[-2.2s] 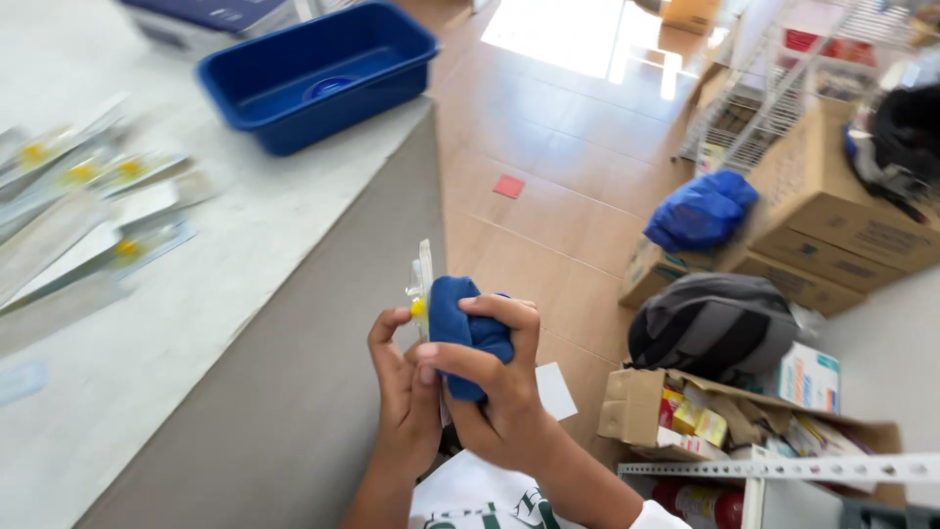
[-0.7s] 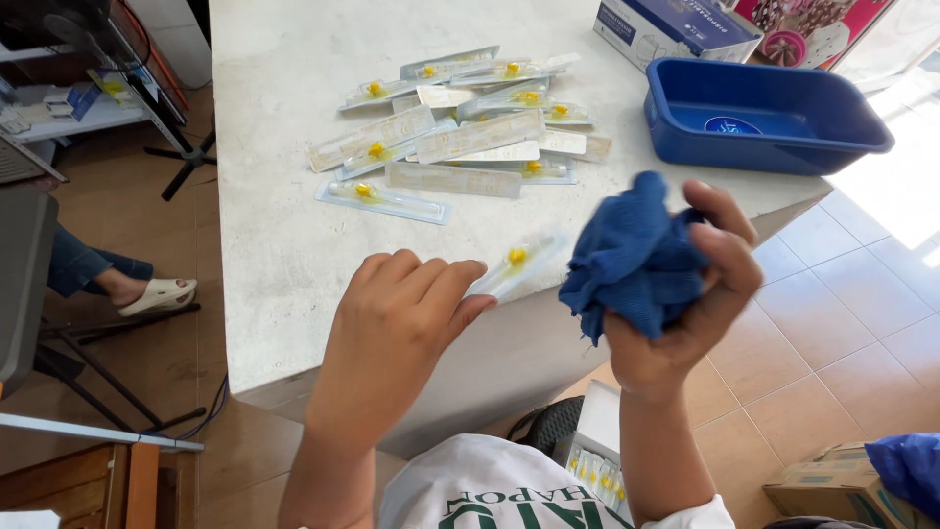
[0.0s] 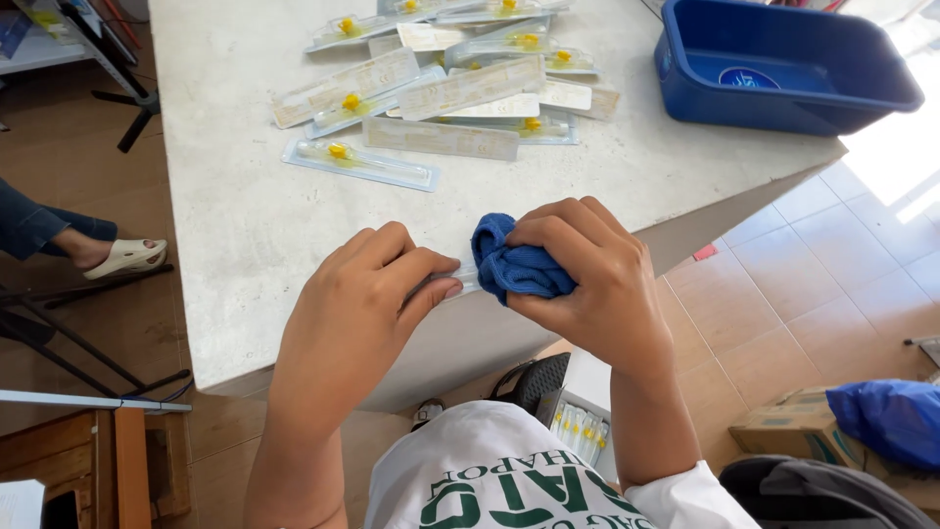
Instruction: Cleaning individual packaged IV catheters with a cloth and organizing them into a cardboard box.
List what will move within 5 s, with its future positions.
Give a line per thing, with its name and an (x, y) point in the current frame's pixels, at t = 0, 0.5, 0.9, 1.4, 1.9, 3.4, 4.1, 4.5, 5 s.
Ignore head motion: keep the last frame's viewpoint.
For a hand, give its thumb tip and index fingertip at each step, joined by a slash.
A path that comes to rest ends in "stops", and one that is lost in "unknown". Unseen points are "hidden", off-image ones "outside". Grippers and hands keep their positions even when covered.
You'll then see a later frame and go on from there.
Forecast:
blue cloth: (517, 262) (471, 274) (507, 264) (657, 315) (811, 477) (697, 393) (635, 293) (690, 264) (500, 254)
packaged IV catheter with yellow hub: (470, 275) (467, 276) (465, 278) (559, 258) (785, 418) hidden hidden hidden hidden
packaged IV catheter with yellow hub: (441, 140) (441, 140) (441, 140) (441, 140) (441, 140) (441, 140) (423, 151) (575, 256) (463, 267)
left hand: (456, 282)/(449, 270) (429, 282)/(436, 263) (454, 281)/(448, 266) (477, 282)/(471, 262) (726, 453)/(729, 454) (638, 398)/(656, 371) (495, 212)/(519, 149) (558, 299)/(567, 285) (461, 276)/(446, 259)
right hand: (508, 286)/(513, 241) (444, 298)/(455, 238) (482, 288)/(489, 243) (643, 321)/(676, 303) (806, 487)/(826, 473) (718, 390)/(720, 374) (632, 283)/(636, 251) (711, 279)/(727, 234) (477, 272)/(487, 224)

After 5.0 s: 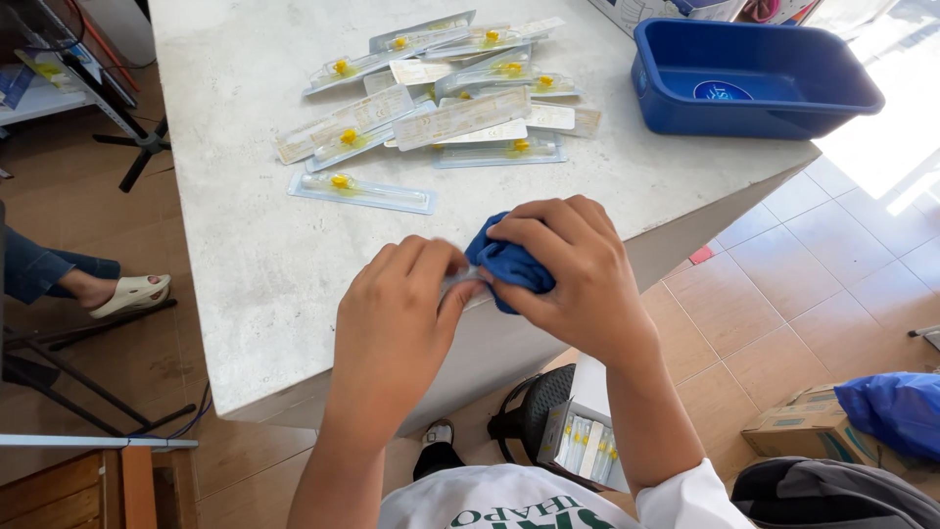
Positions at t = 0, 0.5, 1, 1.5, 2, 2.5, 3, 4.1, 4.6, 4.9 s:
blue cloth: (508, 262) (517, 260) (529, 254) (597, 248) (611, 271) (688, 389) (728, 393) (731, 419) (796, 410) (750, 403)
packaged IV catheter with yellow hub: (473, 276) (483, 284) (492, 280) (518, 271) (551, 262) (678, 335) (707, 323) (696, 356) (711, 374) (703, 371)
left hand: (474, 284)/(458, 270) (474, 271)/(463, 272) (475, 278)/(464, 274) (481, 284)/(471, 277) (546, 263)/(536, 254) (669, 345)/(723, 311) (719, 350)/(777, 289) (705, 360)/(726, 342) (709, 405)/(719, 386) (703, 392)/(714, 375)
right hand: (488, 280)/(494, 235) (506, 275)/(509, 224) (513, 282)/(515, 227) (581, 255)/(588, 209) (582, 291)/(612, 240) (629, 369)/(666, 396) (666, 398)/(701, 416) (694, 425)/(784, 411) (786, 423)/(860, 410) (727, 418)/(807, 397)

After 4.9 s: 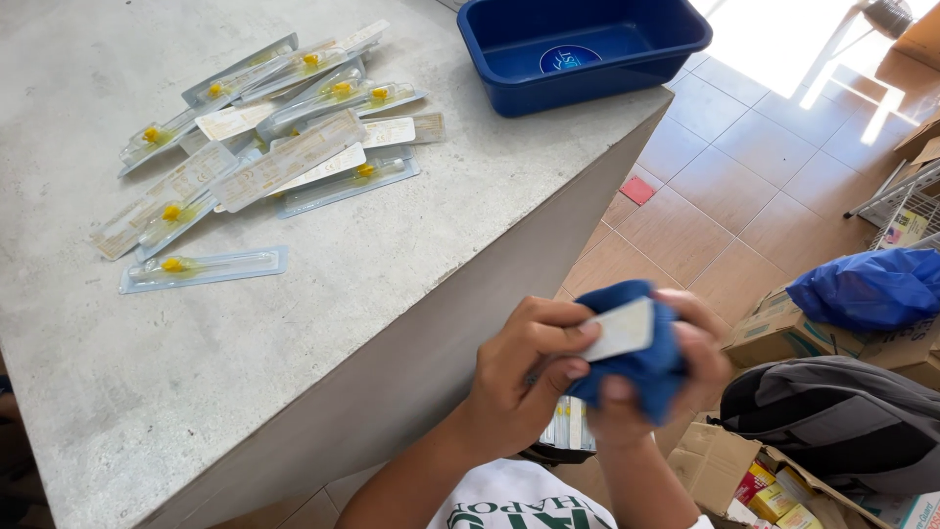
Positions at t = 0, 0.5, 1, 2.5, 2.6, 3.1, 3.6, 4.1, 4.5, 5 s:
blue cloth: (634, 360) (585, 384) (639, 439) (620, 456) (616, 453) (611, 373) (538, 325) (415, 297) (392, 280) (341, 295)
packaged IV catheter with yellow hub: (605, 334) (576, 333) (560, 403) (569, 400) (572, 393) hidden hidden hidden hidden hidden
packaged IV catheter with yellow hub: (201, 269) (201, 269) (201, 269) (201, 269) (201, 269) (201, 269) (201, 269) (275, 304) (353, 305) (300, 348)
left hand: (590, 362)/(594, 342) (570, 326)/(563, 309) (564, 404)/(547, 395) (584, 421)/(578, 421) (584, 412)/(578, 408) (591, 376)/(583, 345) (481, 348)/(476, 298) (305, 321)/(295, 279) (358, 316)/(350, 300) (322, 348)/(306, 331)
right hand: (618, 382)/(683, 338) (578, 377)/(598, 356) (633, 434)/(647, 415) (615, 449)/(622, 432) (612, 446)/(618, 429) (631, 361)/(627, 342) (518, 365)/(559, 308) (401, 343)/(416, 277) (390, 297)/(397, 263) (334, 329)/(302, 298)

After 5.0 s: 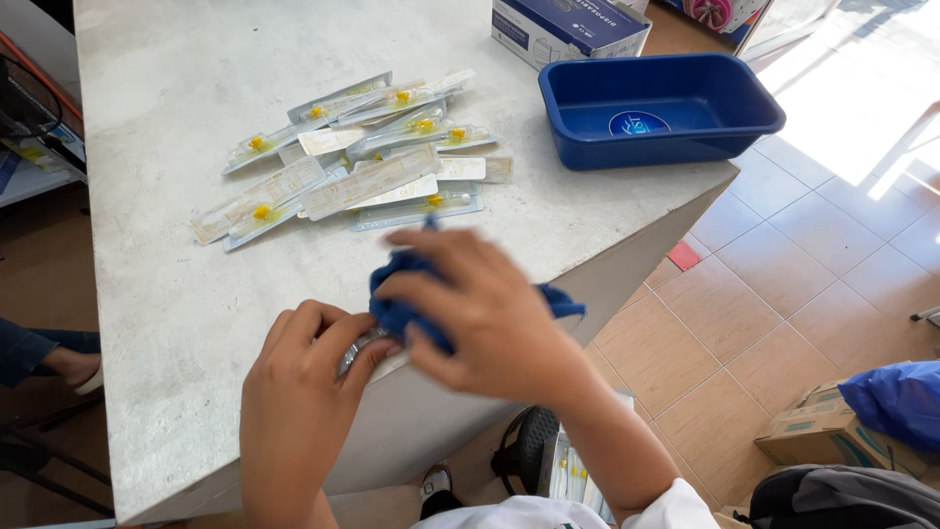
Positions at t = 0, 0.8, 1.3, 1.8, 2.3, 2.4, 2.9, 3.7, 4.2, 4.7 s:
blue cloth: (423, 298) (405, 312) (414, 314) (439, 299) (467, 276) (471, 273) (430, 301) (480, 268) (447, 296) (417, 295)
packaged IV catheter with yellow hub: (367, 344) (368, 329) (375, 334) (399, 323) (391, 310) (392, 311) (382, 310) (396, 301) (391, 319) (381, 313)
left hand: (388, 346)/(376, 328) (378, 340)/(365, 325) (385, 341)/(369, 331) (389, 343)/(369, 328) (366, 336)/(353, 321) (365, 338)/(353, 326) (365, 336)/(368, 313) (367, 339)/(358, 331) (364, 356)/(356, 348) (363, 347)/(354, 338)
right hand: (412, 330)/(389, 296) (381, 319)/(381, 308) (385, 332)/(390, 308) (413, 317)/(418, 295) (435, 301)/(445, 278) (441, 288)/(450, 269) (398, 328)/(414, 287) (467, 275)/(468, 255) (437, 303)/(439, 286) (401, 311)/(399, 286)

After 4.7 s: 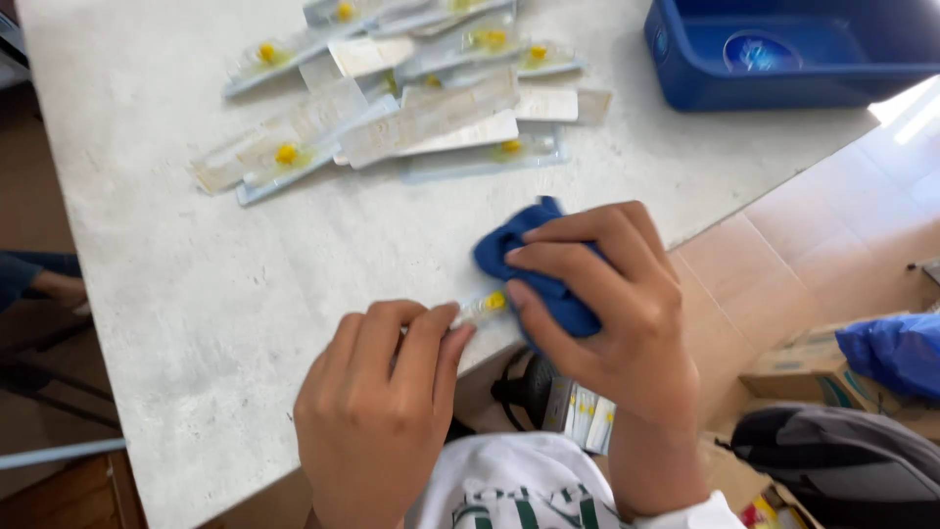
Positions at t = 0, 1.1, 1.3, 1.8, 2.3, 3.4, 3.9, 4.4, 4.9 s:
blue cloth: (536, 272) (718, 311) (613, 485) (656, 497) (873, 432) (720, 465) (722, 415) (662, 403) (665, 401)
packaged IV catheter with yellow hub: (499, 300) (475, 271) (618, 351) (675, 388) (693, 456) (633, 399) hidden hidden hidden
packaged IV catheter with yellow hub: (485, 156) (485, 156) (485, 156) (485, 156) (485, 156) (485, 156) (485, 156) (468, 189) (565, 397)
left hand: (454, 326)/(444, 316) (436, 372)/(425, 370) (547, 445)/(539, 455) outside/(629, 508) (647, 476)/(636, 463) (629, 395)/(645, 388) (629, 404)/(666, 393) (493, 252)/(524, 183) (580, 416)/(625, 305)
right hand: (510, 288)/(515, 259) (716, 314)/(737, 292) outside/(655, 505) outside/(672, 479) (890, 430)/(903, 397) (710, 457)/(716, 438) (721, 422)/(727, 371) (662, 417)/(664, 352) (639, 422)/(664, 353)

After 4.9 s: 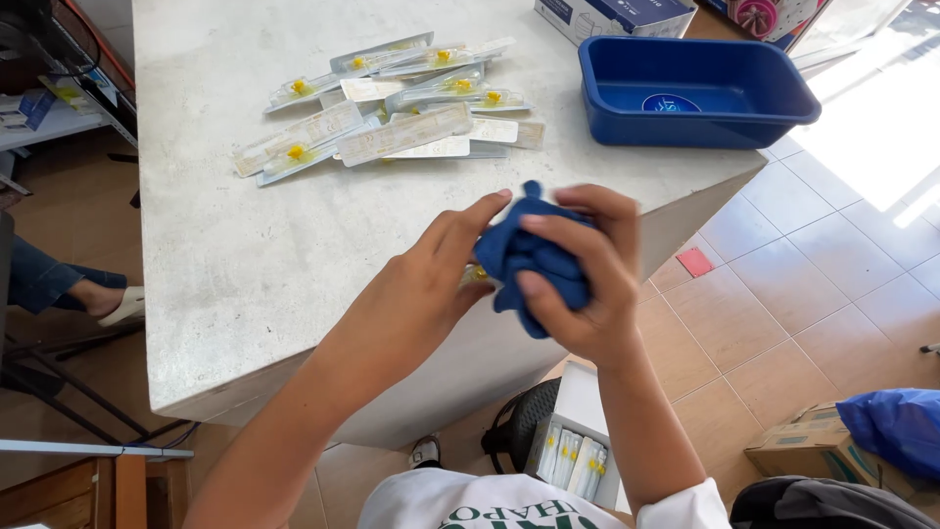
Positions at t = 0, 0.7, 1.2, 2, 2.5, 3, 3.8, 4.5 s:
blue cloth: (535, 260) (409, 265) (516, 238) (538, 240) (510, 387) (551, 423) (696, 411) (624, 516)
packaged IV catheter with yellow hub: (477, 273) (455, 268) (440, 265) (436, 263) (513, 332) (544, 372) (586, 415) (551, 446)
left hand: (489, 294)/(506, 191) (389, 282)/(386, 273) (408, 279)/(399, 268) (396, 280)/(393, 270) (466, 368)/(513, 314) (489, 413)/(536, 357) (555, 426)/(583, 408) (555, 464)/(549, 462)
right hand: (520, 279)/(531, 223) (395, 244)/(409, 245) (518, 208)/(528, 214) (537, 219)/(546, 223) (460, 438)/(473, 428) (543, 461)/(566, 457) (709, 418)/(724, 417) (626, 493)/(631, 493)

